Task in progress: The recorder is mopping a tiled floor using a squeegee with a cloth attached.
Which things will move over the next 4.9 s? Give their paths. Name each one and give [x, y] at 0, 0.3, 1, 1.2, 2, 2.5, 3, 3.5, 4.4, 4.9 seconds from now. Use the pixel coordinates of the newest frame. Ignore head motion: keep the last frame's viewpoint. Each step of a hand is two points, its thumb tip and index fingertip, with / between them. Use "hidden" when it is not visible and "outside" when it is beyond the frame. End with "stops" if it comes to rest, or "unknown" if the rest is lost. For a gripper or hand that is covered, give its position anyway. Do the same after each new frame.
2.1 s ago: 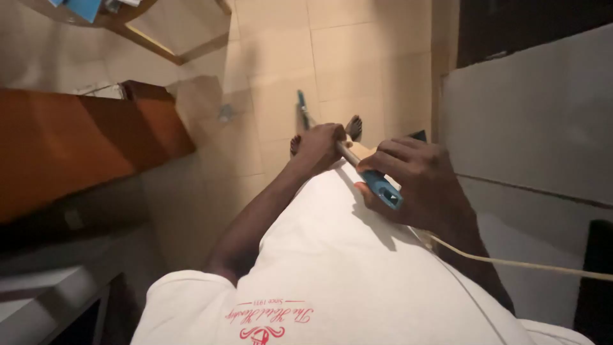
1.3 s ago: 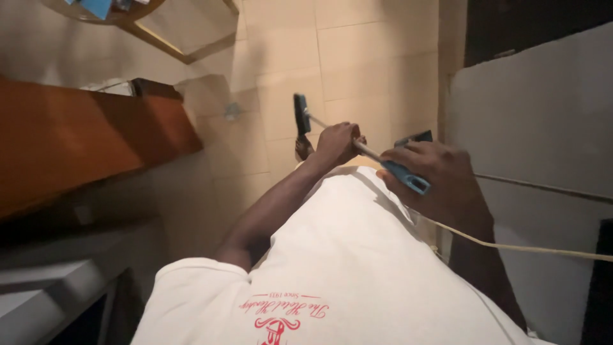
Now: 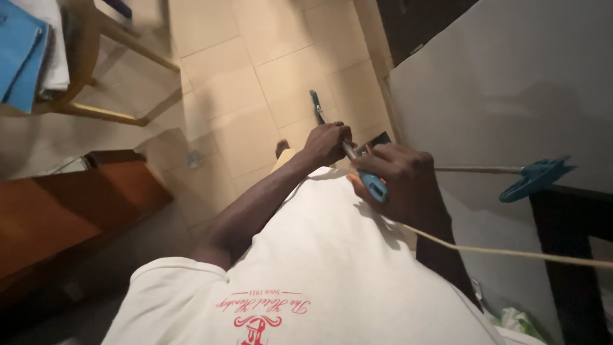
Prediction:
broom with blue grip and metal pole: [348, 149] [337, 148] [308, 115] [313, 105] [348, 69] [357, 68] [392, 57] [351, 88] [405, 102] [352, 97]
left hand: [353, 145]/[347, 142] [340, 149]/[338, 145] [319, 121]/[316, 116] [332, 113]/[322, 110] [356, 83]/[352, 75] [364, 86]/[363, 82] [391, 67]/[387, 60] [345, 93]/[345, 82] [399, 106]/[403, 99] [348, 103]/[348, 96]
right hand: [353, 182]/[360, 168] [350, 168]/[356, 155] [302, 133]/[310, 122] [310, 106]/[322, 108] [346, 64]/[360, 60] [368, 52]/[380, 43] [404, 60]/[422, 50] [390, 85]/[410, 85] [439, 104]/[447, 103] [388, 104]/[395, 89]

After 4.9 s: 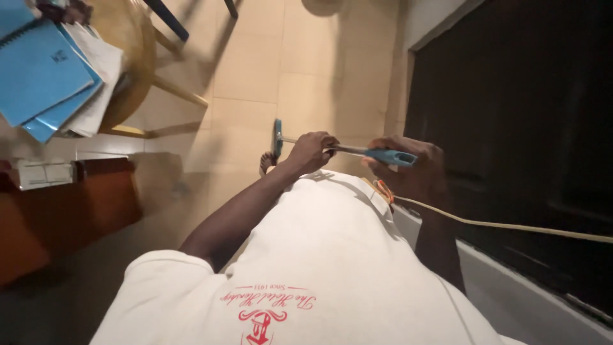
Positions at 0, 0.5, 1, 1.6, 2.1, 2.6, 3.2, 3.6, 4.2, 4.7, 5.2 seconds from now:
broom with blue grip and metal pole: [337, 148] [357, 129] [293, 112] [302, 100] [261, 96] [241, 98] [277, 95] [245, 95] [328, 90] [312, 83] [368, 96]
left hand: [334, 153]/[337, 147] [358, 137]/[364, 131] [300, 123]/[304, 114] [313, 108]/[316, 102] [282, 111]/[283, 103] [260, 106]/[259, 98] [289, 109]/[294, 100] [259, 108]/[259, 98] [330, 103]/[333, 93] [311, 94]/[313, 85] [364, 108]/[367, 99]
right hand: [364, 160]/[374, 148] [353, 148]/[370, 135] [309, 117]/[322, 104] [298, 110]/[310, 94] [267, 108]/[269, 90] [247, 106]/[257, 88] [275, 111]/[291, 93] [243, 104]/[252, 91] [353, 109]/[357, 95] [338, 99]/[347, 87] [386, 117]/[402, 106]

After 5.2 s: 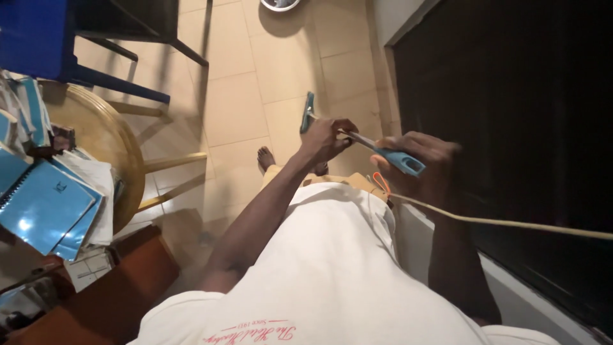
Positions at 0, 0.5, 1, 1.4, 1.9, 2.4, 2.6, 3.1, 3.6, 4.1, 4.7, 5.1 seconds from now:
broom with blue grip and metal pole: [351, 135] [257, 139] [253, 135] [237, 140] [201, 144] [265, 137] [261, 131] [281, 129] [322, 123] [280, 90] [253, 78] [223, 55]
left hand: [352, 141]/[353, 132] [265, 141]/[263, 131] [272, 138]/[271, 129] [262, 146]/[263, 137] [222, 146]/[222, 135] [277, 143]/[282, 132] [271, 134]/[276, 123] [284, 132]/[286, 121] [322, 128]/[326, 119] [285, 95]/[287, 85] [267, 89]/[270, 77] [238, 62]/[240, 55]
right hand: [371, 158]/[382, 143] [263, 158]/[268, 143] [247, 158]/[254, 138] [245, 165]/[253, 147] [198, 163]/[207, 149] [269, 165]/[283, 150] [272, 156]/[285, 137] [294, 150]/[304, 135] [338, 149]/[351, 130] [286, 110]/[298, 97] [262, 101]/[273, 82] [226, 76]/[231, 59]

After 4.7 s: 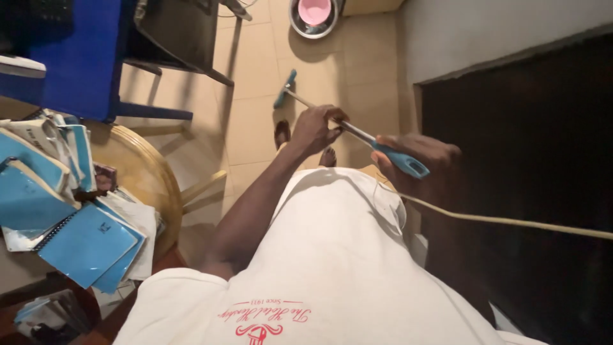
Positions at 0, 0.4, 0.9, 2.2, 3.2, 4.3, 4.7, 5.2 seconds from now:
broom with blue grip and metal pole: [345, 125] [310, 98] [402, 150] [501, 175] [341, 170] [300, 139] [392, 149] [386, 160]
left hand: [343, 130]/[347, 120] [310, 101]/[313, 94] [395, 152]/[399, 145] [471, 171]/[477, 169] [337, 169]/[337, 163] [302, 140]/[301, 133] [388, 150]/[389, 144] [383, 165]/[387, 156]
right hand: [373, 154]/[382, 138] [330, 124]/[337, 109] [431, 199]/[444, 185] [546, 229]/[564, 224] [378, 195]/[382, 179] [327, 142]/[331, 132] [433, 172]/[438, 163] [431, 182]/[434, 173]

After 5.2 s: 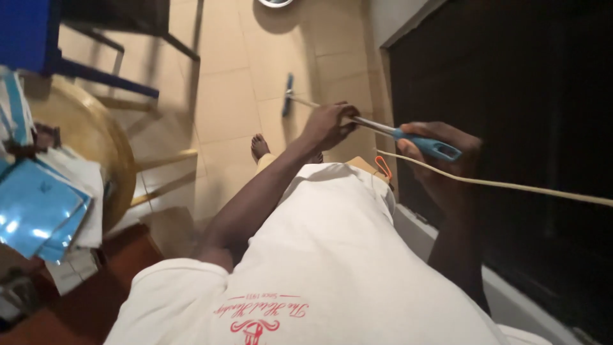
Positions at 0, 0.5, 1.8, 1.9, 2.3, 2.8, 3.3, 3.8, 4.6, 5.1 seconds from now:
broom with blue grip and metal pole: [356, 119] [272, 131] [283, 157] [302, 154] [330, 159] [366, 170] [384, 171] [306, 180] [262, 193] [276, 188]
left hand: [356, 126]/[359, 116] [280, 135]/[280, 126] [297, 156]/[296, 148] [314, 154]/[315, 146] [337, 162]/[338, 151] [362, 169]/[362, 160] [385, 173]/[387, 165] [314, 179]/[312, 172] [273, 190]/[274, 184] [290, 185]/[290, 179]
right hand: [401, 138]/[405, 128] [298, 140]/[301, 125] [300, 179]/[306, 164] [319, 180]/[326, 168] [351, 192]/[356, 178] [402, 199]/[409, 185] [412, 211]/[423, 198] [327, 185]/[343, 177] [279, 211]/[286, 200] [292, 209]/[301, 201]

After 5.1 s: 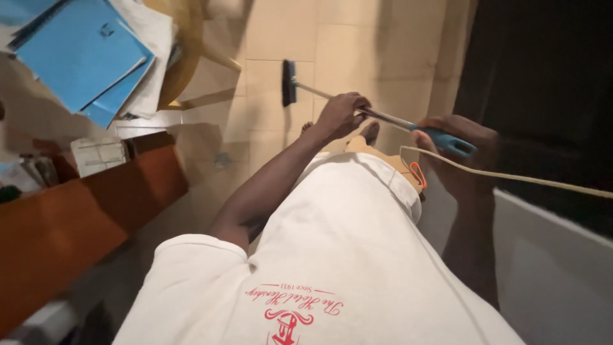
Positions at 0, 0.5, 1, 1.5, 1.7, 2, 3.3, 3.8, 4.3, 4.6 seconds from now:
broom with blue grip and metal pole: [367, 111] [459, 121] [458, 124] [506, 117] [500, 121] [448, 122] [363, 132] [404, 135] [321, 141] [376, 138]
left hand: [366, 115]/[367, 108] [443, 127]/[450, 118] [441, 129]/[444, 122] [482, 124]/[486, 114] [477, 127]/[480, 116] [430, 128]/[433, 120] [357, 135]/[359, 129] [394, 141]/[398, 136] [321, 144]/[325, 139] [370, 140]/[376, 135]
right hand: [411, 133]/[421, 126] [505, 159]/[520, 146] [537, 145]/[546, 138] [577, 145]/[587, 143] [560, 154]/[578, 146] [518, 146]/[531, 137] [415, 149]/[427, 135] [458, 155]/[470, 149] [362, 159]/[367, 144] [411, 168]/[425, 156]

